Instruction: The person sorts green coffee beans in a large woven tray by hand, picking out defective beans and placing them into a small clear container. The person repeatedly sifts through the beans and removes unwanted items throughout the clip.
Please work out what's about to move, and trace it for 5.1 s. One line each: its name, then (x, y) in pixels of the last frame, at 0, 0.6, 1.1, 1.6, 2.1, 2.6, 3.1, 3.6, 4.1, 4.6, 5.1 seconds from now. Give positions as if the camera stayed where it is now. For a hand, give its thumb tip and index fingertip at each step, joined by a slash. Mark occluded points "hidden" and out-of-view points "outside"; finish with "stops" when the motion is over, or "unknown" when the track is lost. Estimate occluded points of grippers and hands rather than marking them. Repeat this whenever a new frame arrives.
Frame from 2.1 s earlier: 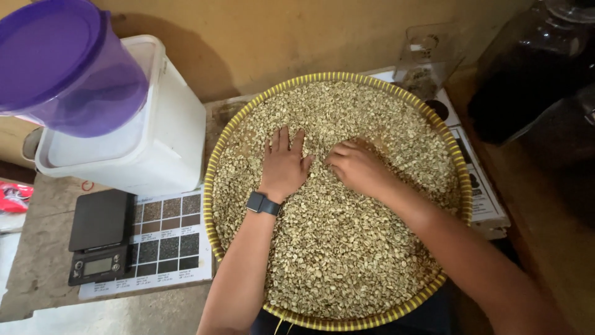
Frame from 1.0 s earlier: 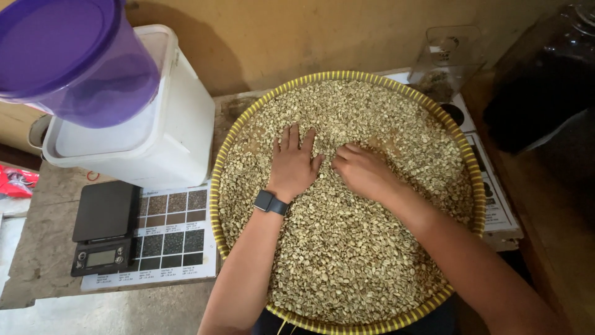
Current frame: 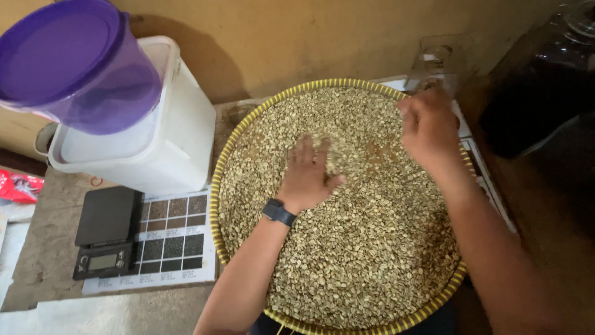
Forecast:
pile of green coffee beans: (342, 205) (333, 200) (334, 198) (332, 200) (332, 200) (332, 200) (332, 200) (327, 202) (326, 203) (325, 207) (326, 202)
defective coffee bean: hidden hidden hidden (343, 202) (339, 208) (435, 64) hidden hidden hidden hidden hidden
left hand: (347, 175)/(326, 139) (378, 237)/(388, 196) (324, 167)/(319, 139) (299, 158)/(294, 140) (299, 156)/(291, 139) (306, 156)/(300, 134) (304, 150)/(282, 129) (362, 193)/(349, 151) (304, 138)/(307, 121) (344, 150)/(338, 124) (371, 219)/(370, 189)
right hand: (407, 112)/(404, 109) (375, 144)/(371, 142) (369, 146)/(368, 143) (346, 202)/(343, 201) (343, 210)/(344, 211) (443, 63)/(434, 67) (379, 116)/(378, 113) (370, 126)/(368, 124) (368, 129)/(366, 126) (370, 129)/(364, 122) (363, 127)/(360, 124)

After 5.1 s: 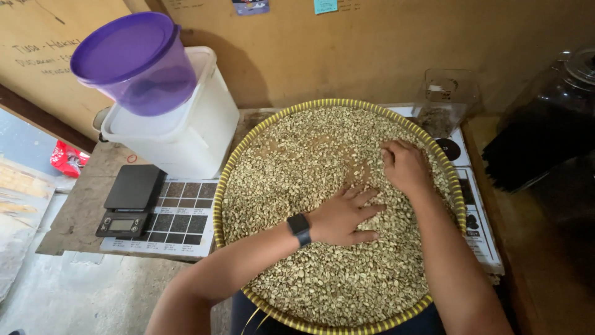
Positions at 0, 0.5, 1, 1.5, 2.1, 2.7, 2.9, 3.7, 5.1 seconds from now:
pinch of defective coffee beans: hidden hidden hidden (363, 170) (363, 183) (352, 201) (352, 201) (361, 199) (351, 190)
left hand: (380, 234)/(384, 207) (322, 195)/(327, 160) (350, 164)/(333, 133) (354, 178)/(357, 176) (341, 183)/(344, 182) (329, 178)/(333, 173) (329, 177)/(333, 171) (331, 179)/(335, 173) (337, 180)/(340, 172)
right hand: (385, 148)/(382, 146) (382, 152)/(381, 146) (374, 153)/(378, 146) (369, 173)/(364, 169) (366, 187)/(366, 188) (358, 205)/(352, 205) (357, 207)/(353, 205) (364, 205)/(361, 201) (356, 190)/(353, 191)

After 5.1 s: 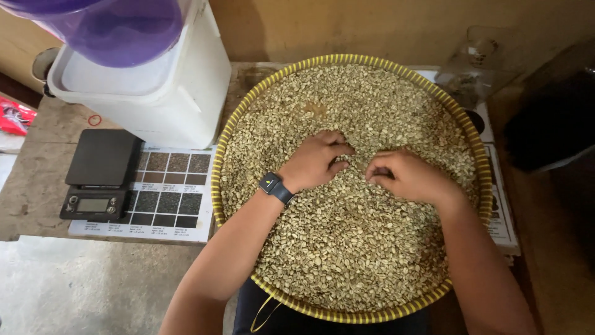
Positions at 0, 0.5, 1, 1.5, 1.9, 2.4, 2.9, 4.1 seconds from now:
pinch of defective coffee beans: (368, 179) (372, 168) (506, 66) (499, 48) hidden hidden hidden hidden
defective coffee bean: hidden hidden hidden hidden (413, 142) (415, 136) (494, 60) hidden
right hand: (375, 179)/(370, 180) (377, 170)/(372, 163) (511, 62)/(505, 63) (500, 53)/(509, 36) (417, 146)/(415, 144) (415, 140)/(417, 137) (491, 63)/(501, 56) (420, 159)/(420, 158)

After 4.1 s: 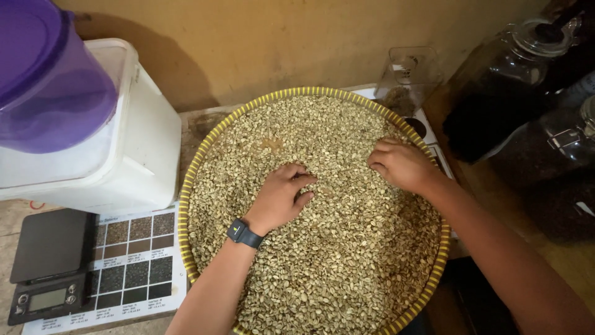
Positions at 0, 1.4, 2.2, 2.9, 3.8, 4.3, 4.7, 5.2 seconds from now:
pile of green coffee beans: (314, 216) (317, 215) (300, 213) (303, 205) (307, 206) stops
left hand: (314, 196)/(317, 184) (275, 161)/(252, 143) (317, 190)/(302, 149) (334, 223)/(345, 208) (265, 160)/(242, 130) (320, 155)/(308, 118) (351, 214)/(346, 171) (299, 232)/(298, 191)
right hand: (373, 166)/(373, 165) (334, 157)/(343, 132) (328, 145)/(326, 133) (332, 136)/(329, 128) (305, 172)/(301, 145) (344, 139)/(332, 115) (342, 150)/(322, 126) (332, 152)/(323, 141)

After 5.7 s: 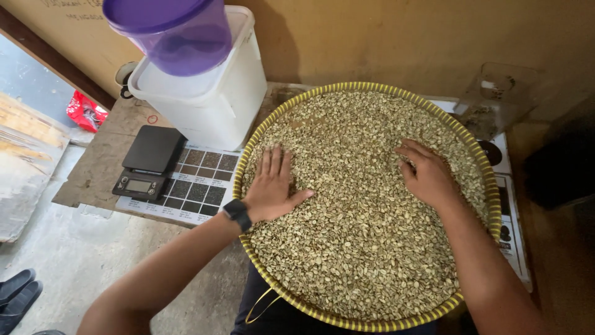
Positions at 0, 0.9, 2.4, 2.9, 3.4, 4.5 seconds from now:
defective coffee bean: hidden hidden (300, 158) (308, 156) (379, 164) (406, 162)
left hand: (316, 192)/(288, 153) (427, 248)/(421, 191) (294, 160)/(290, 162) (305, 156)/(299, 160) (377, 159)/(380, 161) (381, 203)/(372, 162)
right hand: (401, 161)/(397, 148) (419, 154)/(404, 141) (412, 155)/(401, 148) (405, 157)/(397, 150) (385, 164)/(381, 156) (407, 160)/(406, 157)

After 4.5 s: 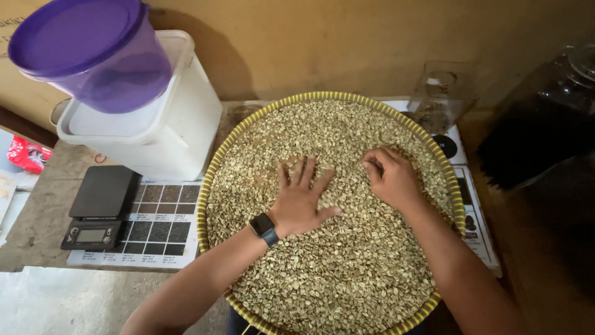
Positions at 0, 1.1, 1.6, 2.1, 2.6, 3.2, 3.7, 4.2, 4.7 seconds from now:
defective coffee bean: (365, 163) (372, 161) (373, 161) (375, 161) (418, 134) (468, 84) hidden hidden hidden
left hand: (346, 208)/(333, 168) (375, 206)/(360, 161) (343, 203)/(339, 167) (324, 176)/(310, 142) (328, 176)/(314, 142) (334, 179)/(319, 144) stops
right hand: (366, 161)/(365, 157) (372, 160)/(373, 158) (374, 160)/(374, 158) (376, 160)/(380, 156) (418, 135)/(421, 133) (471, 78)/(479, 79) (401, 141)/(398, 139) stops

